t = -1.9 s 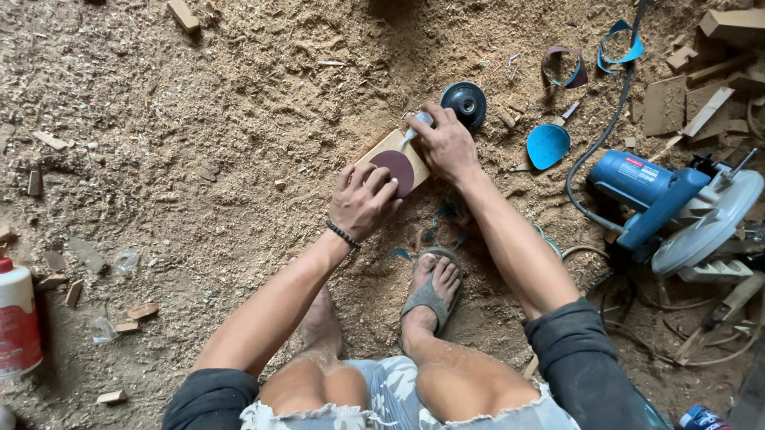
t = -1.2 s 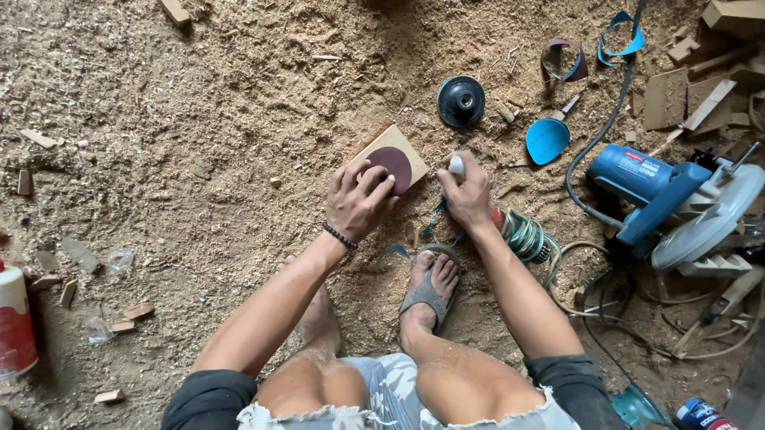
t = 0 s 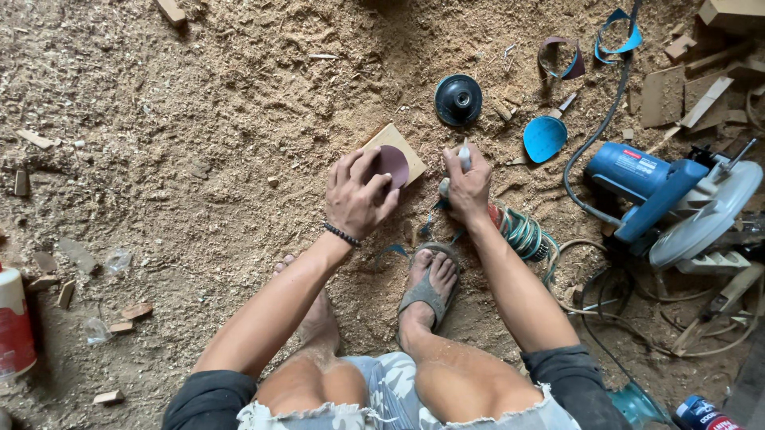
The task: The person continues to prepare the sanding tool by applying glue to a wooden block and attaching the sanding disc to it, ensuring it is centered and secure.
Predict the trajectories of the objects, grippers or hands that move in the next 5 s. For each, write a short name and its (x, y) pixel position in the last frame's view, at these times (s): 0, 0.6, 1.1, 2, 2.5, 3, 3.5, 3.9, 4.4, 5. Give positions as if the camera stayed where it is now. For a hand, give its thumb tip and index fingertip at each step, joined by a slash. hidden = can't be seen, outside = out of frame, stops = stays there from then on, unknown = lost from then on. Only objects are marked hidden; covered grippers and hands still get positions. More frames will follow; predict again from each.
small white glue bottle: (465, 156) (442, 182) (430, 179) (423, 181) (415, 189) (419, 186) (409, 199) (425, 195) (434, 170) (434, 181)
left hand: (396, 189)/(385, 180) (382, 181)/(383, 173) (377, 176)/(378, 169) stops
right hand: (448, 152)/(448, 158) (441, 190)/(446, 175) (429, 183)/(438, 177) (423, 184)/(429, 181) (412, 192)/(420, 188) (417, 188)/(425, 183) (406, 201)/(414, 194) (425, 198)/(433, 193) (434, 171)/(441, 171) (434, 182)/(443, 182)

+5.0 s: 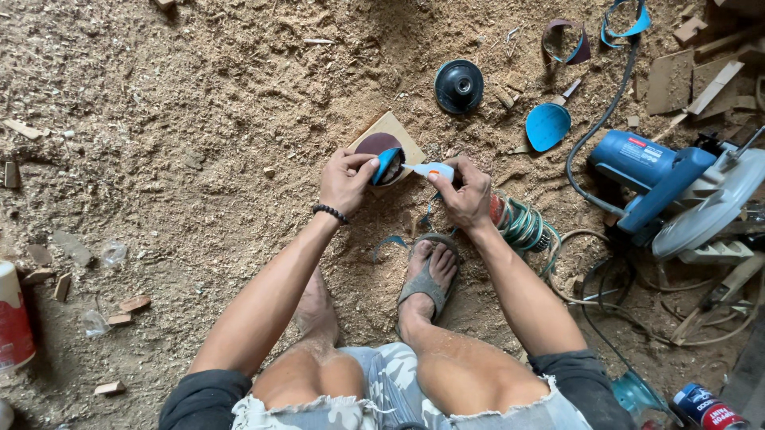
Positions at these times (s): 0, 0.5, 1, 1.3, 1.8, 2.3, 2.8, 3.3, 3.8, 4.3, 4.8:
small white glue bottle: (433, 171) (431, 168) (416, 184) (418, 182) (421, 184) (430, 184) (432, 170) (443, 170) (420, 119) stops
left hand: (373, 162)/(374, 156) (374, 162)/(374, 156) (375, 162)/(375, 157) (374, 162)/(374, 157) (375, 162)/(374, 156) (374, 161)/(374, 157) (374, 162)/(373, 157) (386, 174)/(380, 161) (380, 175)/(380, 162) (376, 180)/(378, 167) (395, 182)/(370, 170)
right hand: (433, 172)/(442, 172) (431, 170)/(440, 168) (415, 186)/(424, 182) (418, 186)/(427, 183) (424, 184)/(430, 183) (430, 186)/(439, 183) (434, 170)/(441, 170) (443, 173)/(450, 168) (427, 121)/(424, 111) (395, 173)/(408, 156) (394, 174)/(398, 179)

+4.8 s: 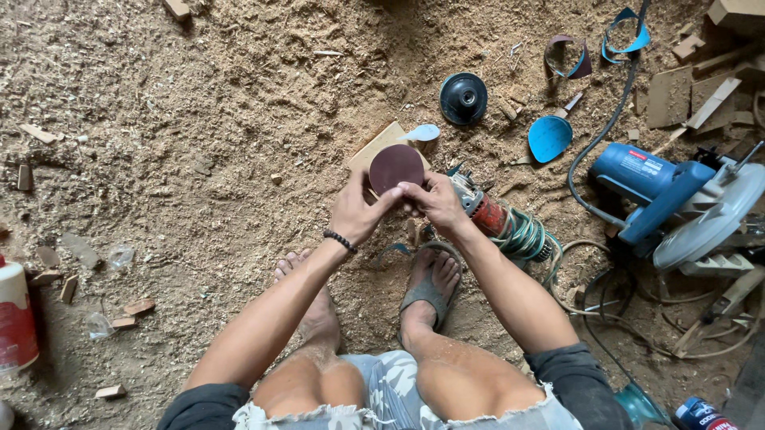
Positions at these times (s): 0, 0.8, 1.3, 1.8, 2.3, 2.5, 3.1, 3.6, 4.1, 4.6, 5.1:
small white glue bottle: (423, 134) (423, 134) (423, 134) (423, 134) (423, 134) (423, 134) (423, 134) (429, 128) (414, 163) (412, 167) (425, 177)
left hand: (400, 191)/(376, 179) (389, 184)/(388, 207) (385, 187)/(387, 202) (385, 184)/(384, 179) (374, 188)/(357, 165) (372, 194)/(375, 186) (378, 196)/(372, 184) (375, 194)/(369, 182) (378, 191)/(373, 175) stops
right hand: (399, 184)/(403, 189) (405, 169)/(404, 191) (412, 171)/(405, 189) (392, 185)/(399, 189) (395, 173)/(406, 154) (394, 176)/(406, 164) (404, 193)/(394, 179) (432, 135)/(430, 122) (414, 170)/(419, 159) (412, 169)/(420, 168) (426, 180)/(432, 176)

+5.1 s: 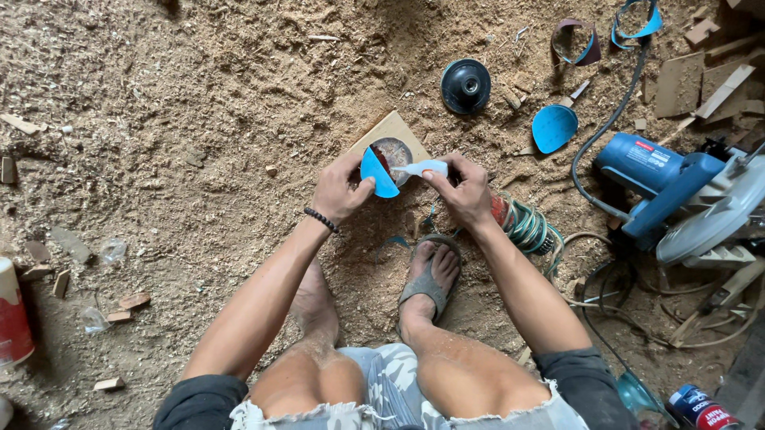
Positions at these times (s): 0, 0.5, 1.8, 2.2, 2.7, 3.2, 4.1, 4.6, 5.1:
small white glue bottle: (426, 168) (428, 180) (411, 145) (436, 144) (438, 178) (433, 163) (434, 161) (436, 165) (426, 145)
right hand: (426, 172)/(432, 167) (426, 181)/(433, 178) (408, 147)/(418, 145) (437, 143)/(443, 145) (438, 178)/(443, 179) (434, 165)/(440, 163) (433, 162)/(442, 162) (436, 165)/(444, 164) (425, 144)/(433, 146)

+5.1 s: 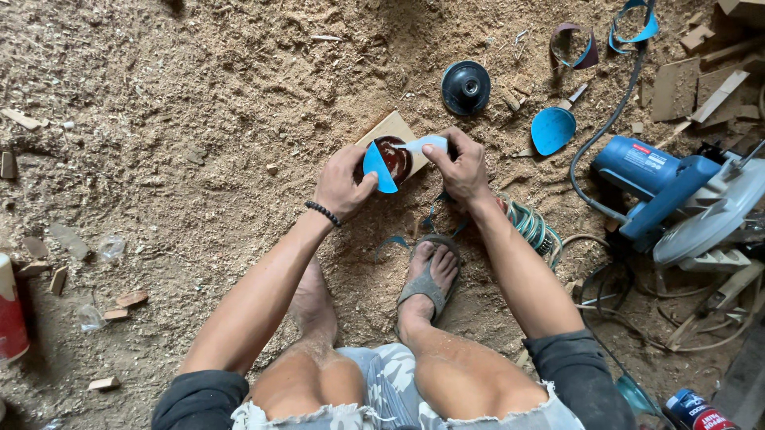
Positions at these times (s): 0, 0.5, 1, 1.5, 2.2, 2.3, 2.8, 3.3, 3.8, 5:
small white glue bottle: (427, 145) (425, 135) (417, 156) (428, 166) (416, 151) (420, 154) (456, 132) (430, 143) (455, 127) (388, 143)
right hand: (425, 144)/(433, 146) (424, 134)/(430, 136) (414, 157)/(422, 155) (426, 168)/(434, 164) (418, 158)/(422, 146) (424, 162)/(427, 150) (457, 141)/(455, 133) (423, 148)/(434, 134) (440, 136)/(450, 124) (387, 146)/(386, 133)

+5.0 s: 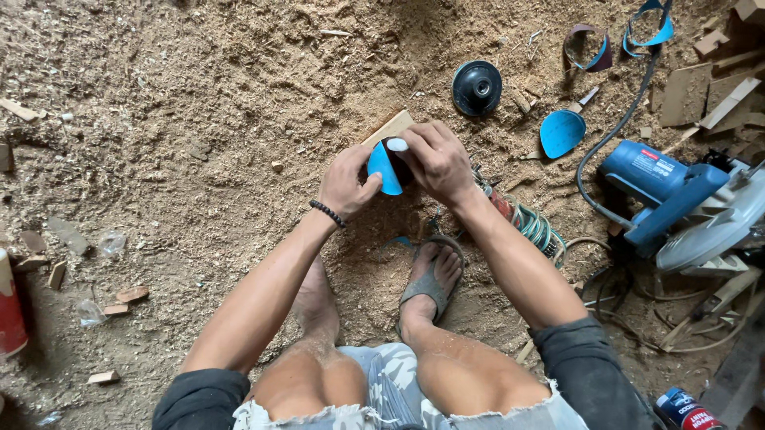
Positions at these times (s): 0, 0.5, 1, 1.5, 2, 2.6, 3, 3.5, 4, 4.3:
small white glue bottle: (398, 145) (412, 184) (393, 141) (420, 180) (420, 167) (413, 176) (411, 171) (403, 178) (437, 124) (430, 120)
right hand: (397, 147)/(397, 135) (416, 188)/(412, 175) (391, 146)/(390, 132) (422, 184)/(420, 171) (417, 173)/(419, 161) (413, 182)/(412, 171) (412, 178)/(413, 164) (406, 182)/(402, 172) (438, 128)/(439, 118) (438, 125)/(435, 119)

